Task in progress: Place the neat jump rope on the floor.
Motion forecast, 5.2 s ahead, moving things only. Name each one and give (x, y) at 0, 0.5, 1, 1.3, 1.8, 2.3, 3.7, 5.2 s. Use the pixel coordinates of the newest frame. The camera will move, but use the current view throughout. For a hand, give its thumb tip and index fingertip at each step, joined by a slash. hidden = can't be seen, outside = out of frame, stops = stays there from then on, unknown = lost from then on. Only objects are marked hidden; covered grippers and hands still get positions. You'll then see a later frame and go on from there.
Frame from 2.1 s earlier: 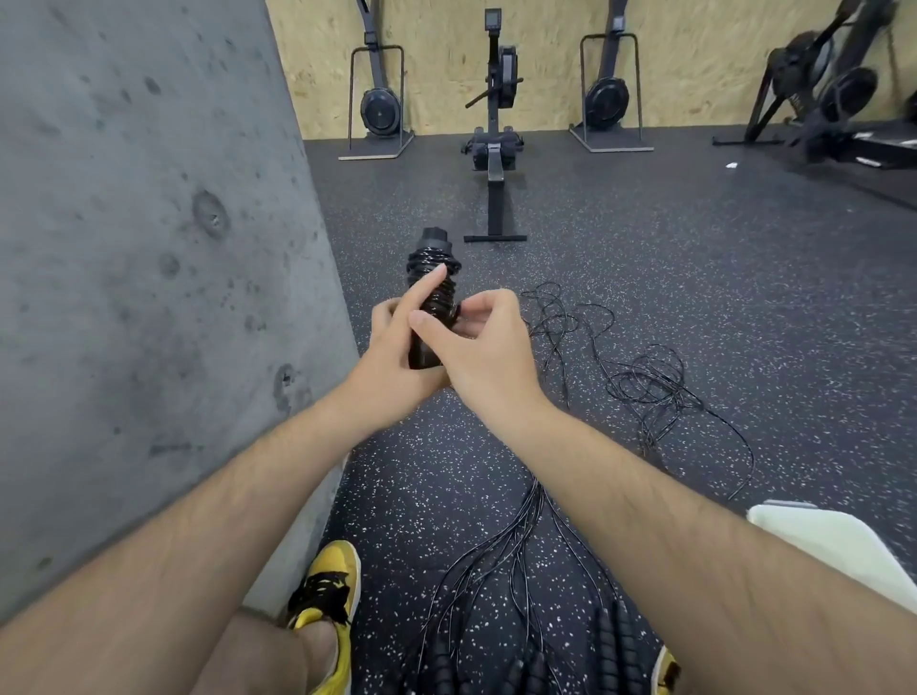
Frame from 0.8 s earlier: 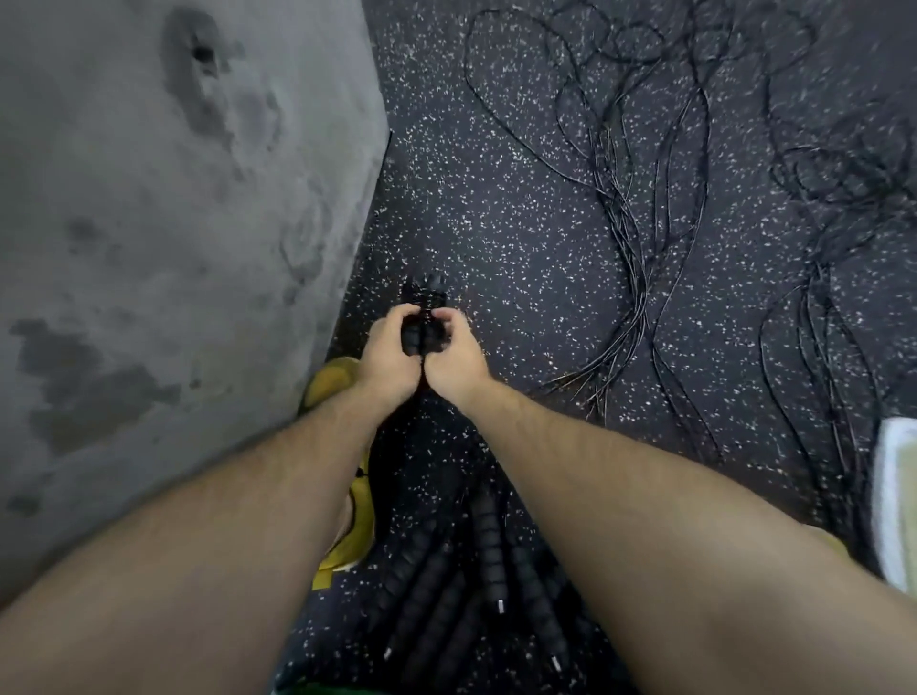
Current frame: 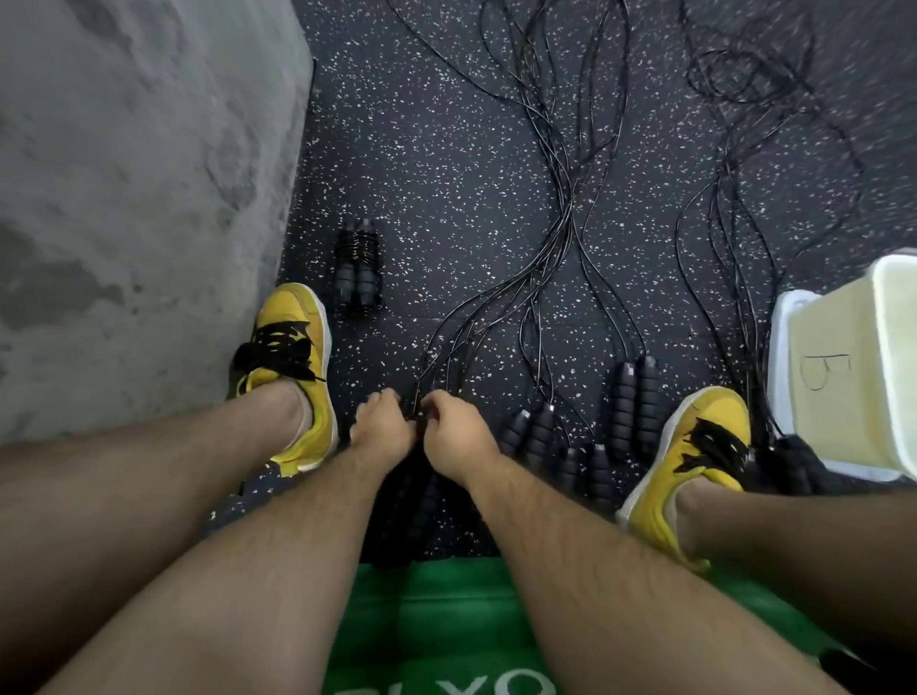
black jump rope with foam handles: (415, 430) (461, 408) hidden hidden hidden outside hidden hidden
left hand: (413, 421)/(397, 401) (398, 369)/(398, 375) (509, 264)/(523, 296) outside outside unknown
right hand: (434, 423)/(418, 411) (453, 378)/(441, 391) (522, 189)/(514, 213) outside outside/(623, 12) unknown

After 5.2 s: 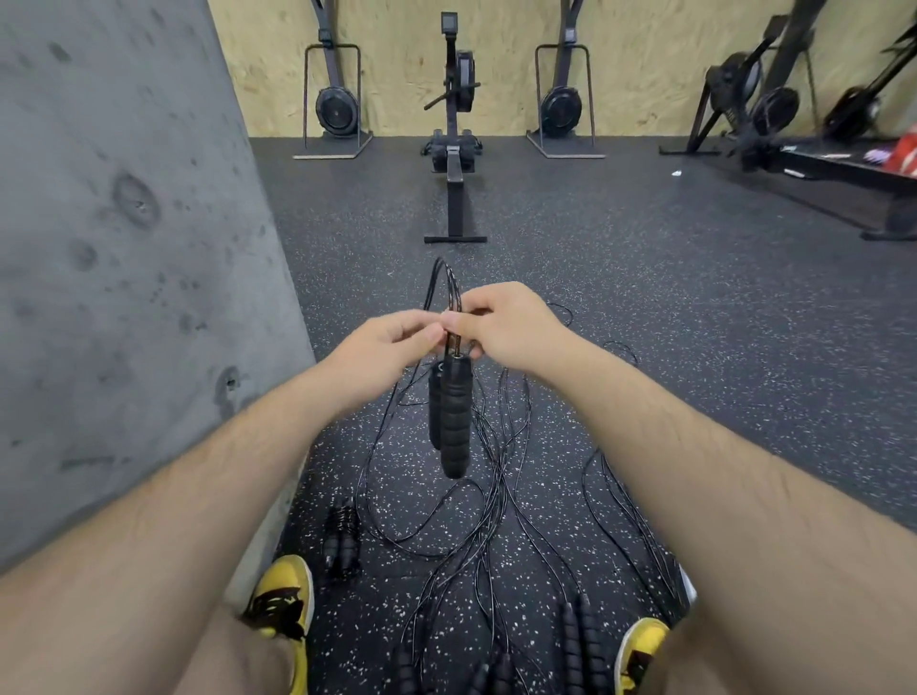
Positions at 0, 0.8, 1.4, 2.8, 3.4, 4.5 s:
black jump rope with foam handles: (451, 401) (460, 395) (454, 388) (476, 327) (457, 297) (398, 313)
left hand: (441, 329)/(457, 327) (457, 334)/(470, 324) (473, 331)/(472, 306) (459, 358)/(452, 305) (461, 327)/(460, 234) (395, 351)/(402, 256)
right hand: (445, 316)/(460, 339) (459, 314)/(468, 321) (476, 278)/(475, 302) (486, 352)/(504, 307) (458, 361)/(470, 328) (406, 307)/(435, 342)

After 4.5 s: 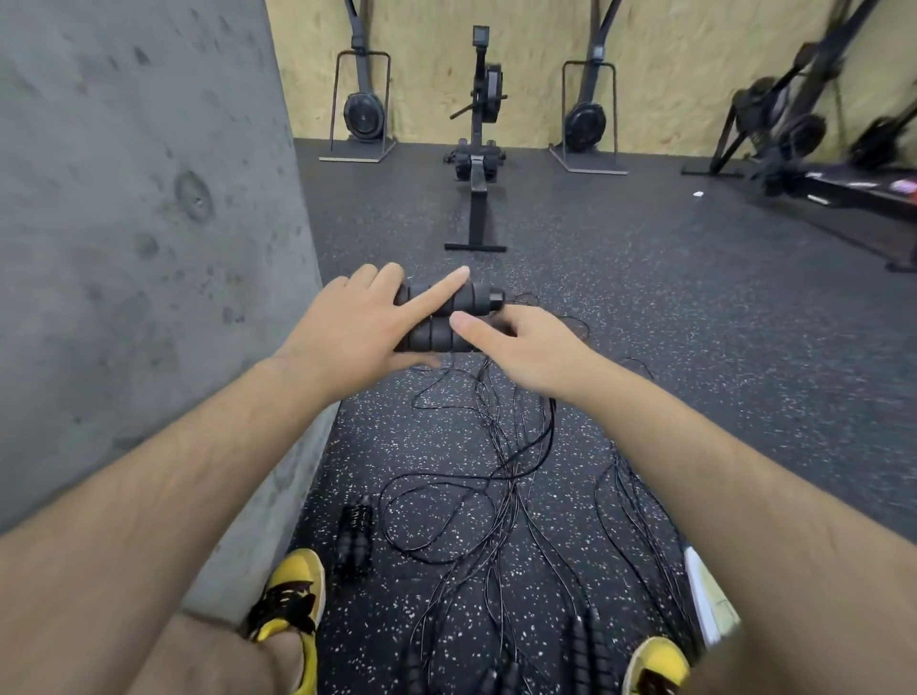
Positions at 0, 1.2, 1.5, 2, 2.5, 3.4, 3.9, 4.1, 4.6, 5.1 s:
black jump rope with foam handles: (444, 318) (474, 323) (472, 330) (458, 342) (492, 349) (491, 379) (485, 312) (459, 310) (493, 377) (494, 312)
left hand: (438, 355)/(450, 264) (476, 357)/(473, 276) (482, 366)/(474, 286) (471, 367)/(454, 304) (504, 385)/(479, 333) (496, 411)/(471, 349) (504, 344)/(452, 315) (472, 342)/(420, 311) (502, 411)/(477, 350) (516, 345)/(471, 308)
right hand: (455, 313)/(476, 349) (509, 326)/(520, 319) (525, 322)/(523, 321) (543, 309)/(526, 306) (531, 327)/(506, 324) (542, 331)/(529, 336) (507, 345)/(503, 364) (488, 356)/(506, 385) (534, 330)/(526, 335) (512, 347)/(518, 373)

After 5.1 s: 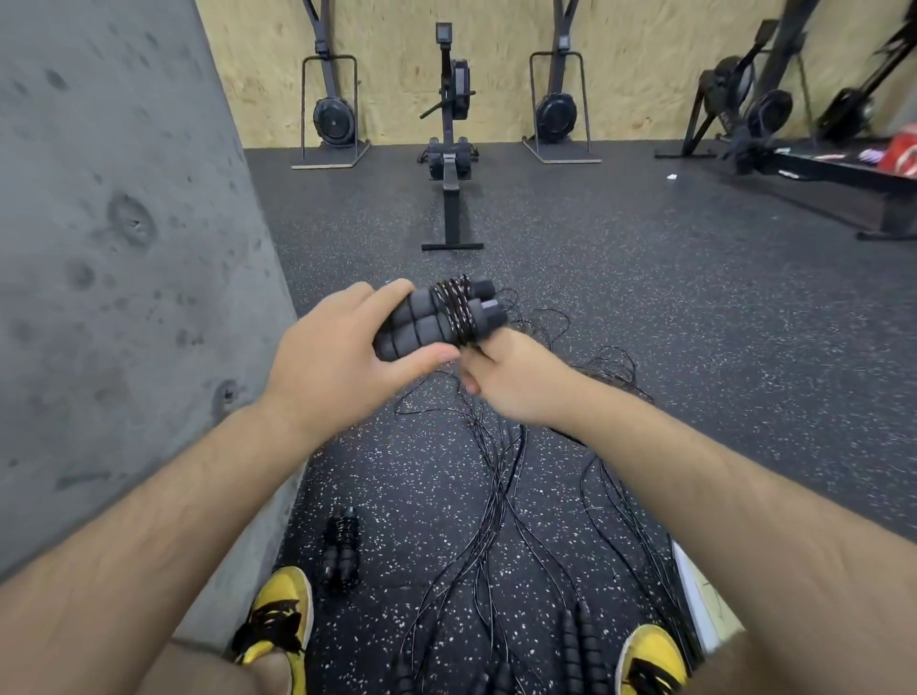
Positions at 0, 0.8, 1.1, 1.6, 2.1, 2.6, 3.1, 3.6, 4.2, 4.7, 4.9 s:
black jump rope with foam handles: (434, 318) (428, 350) (425, 361) (489, 388) (404, 316) (439, 393) (463, 362) (408, 341) (472, 392) (460, 318) (448, 332)
left hand: (453, 352)/(412, 316) (447, 386)/(409, 319) (447, 410)/(409, 330) (479, 435)/(474, 359) (396, 362)/(381, 284) (405, 422)/(430, 353) (445, 409)/(446, 316) (371, 375)/(385, 303) (442, 429)/(462, 351) (443, 371)/(428, 290) (417, 375)/(415, 299)
right hand: (459, 352)/(463, 378) (480, 382)/(503, 398) (465, 361)/(474, 381) (489, 341)/(485, 352) (423, 378)/(420, 411) (442, 330)/(439, 340) (468, 376)/(459, 382) (407, 412)/(426, 438) (469, 318)/(471, 334) (442, 387)/(438, 407) (419, 387)/(416, 401)

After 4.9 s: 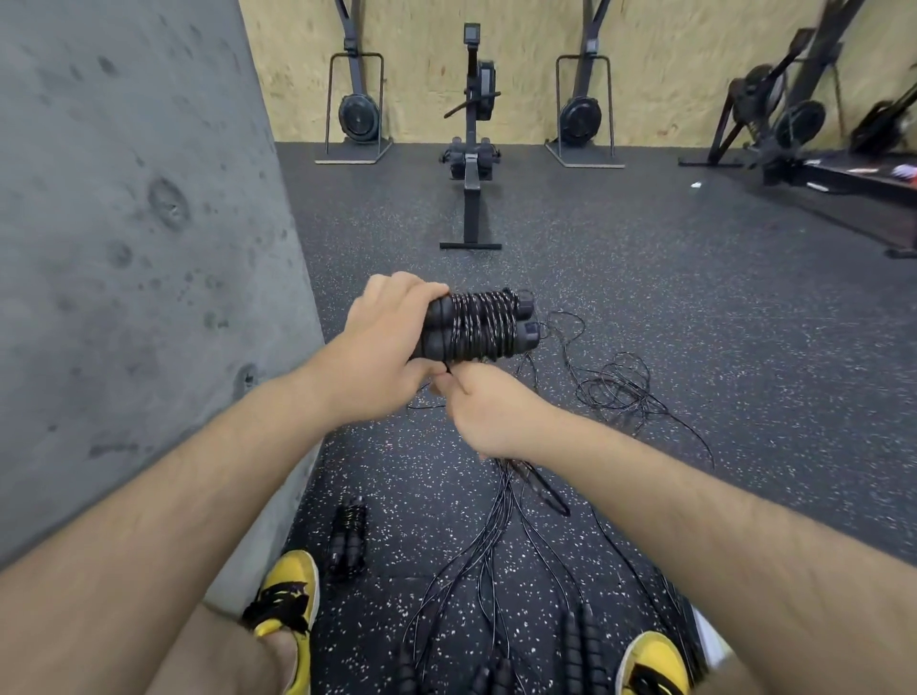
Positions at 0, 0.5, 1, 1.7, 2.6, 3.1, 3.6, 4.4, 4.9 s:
black jump rope with foam handles: (470, 325) (445, 326) (490, 384) (438, 259) (400, 273) (413, 277) (428, 293) (421, 290) (412, 282)
left hand: (438, 365)/(439, 290) (389, 360)/(416, 294) (427, 403)/(470, 344) (445, 301)/(423, 258) (382, 319)/(409, 222) (428, 326)/(422, 223) (413, 326)/(444, 242) (401, 322)/(430, 239) (408, 321)/(424, 239)
right hand: (439, 377)/(435, 392) (428, 393)/(445, 427) (476, 315)/(479, 314) (462, 297)/(447, 324) (429, 314)/(424, 260) (454, 308)/(452, 308) (446, 321)/(457, 330) (433, 324)/(432, 333) (434, 309)/(419, 293)

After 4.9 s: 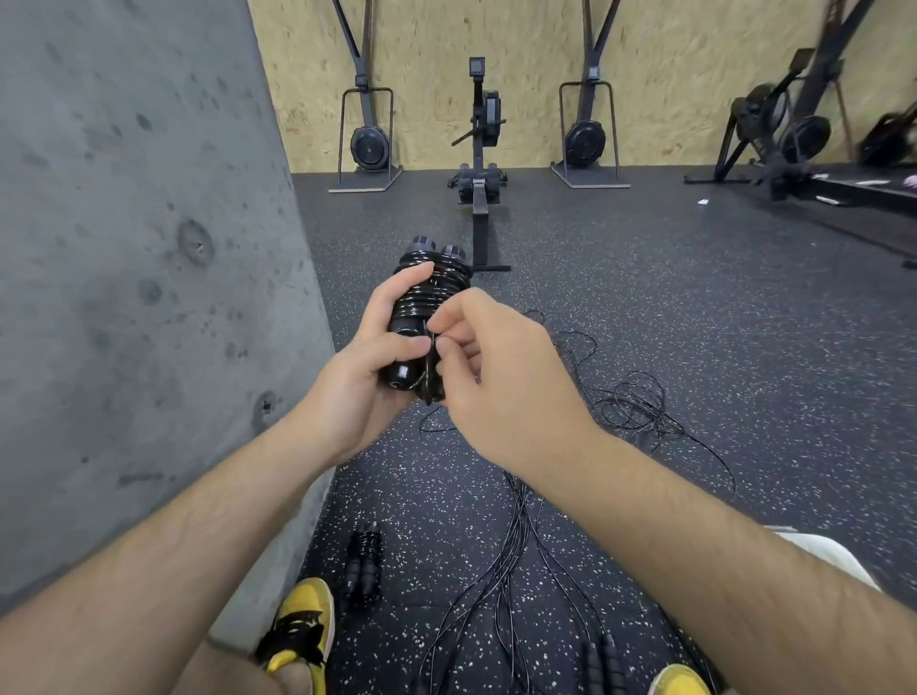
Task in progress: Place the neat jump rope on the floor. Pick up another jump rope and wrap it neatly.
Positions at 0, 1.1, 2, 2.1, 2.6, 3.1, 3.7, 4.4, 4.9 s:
black jump rope with foam handles: (426, 315) (449, 350) (379, 385) (373, 397) (394, 508) (397, 553) (395, 560) stops
black jump rope with foam handles: hidden hidden hidden hidden (418, 683) (418, 683) outside outside outside
left hand: (422, 353)/(436, 273) (456, 409)/(477, 321) (363, 413)/(375, 369) (360, 420)/(373, 384) (385, 538)/(395, 506) (385, 587)/(393, 549) outside/(414, 677) outside outside/(401, 694)
right hand: (447, 341)/(433, 326) (465, 321)/(475, 330) (390, 400)/(399, 368) (389, 414)/(400, 382) (400, 527)/(408, 503) (408, 575)/(408, 548) (444, 691)/(445, 679) outside/(471, 675) outside/(455, 677)

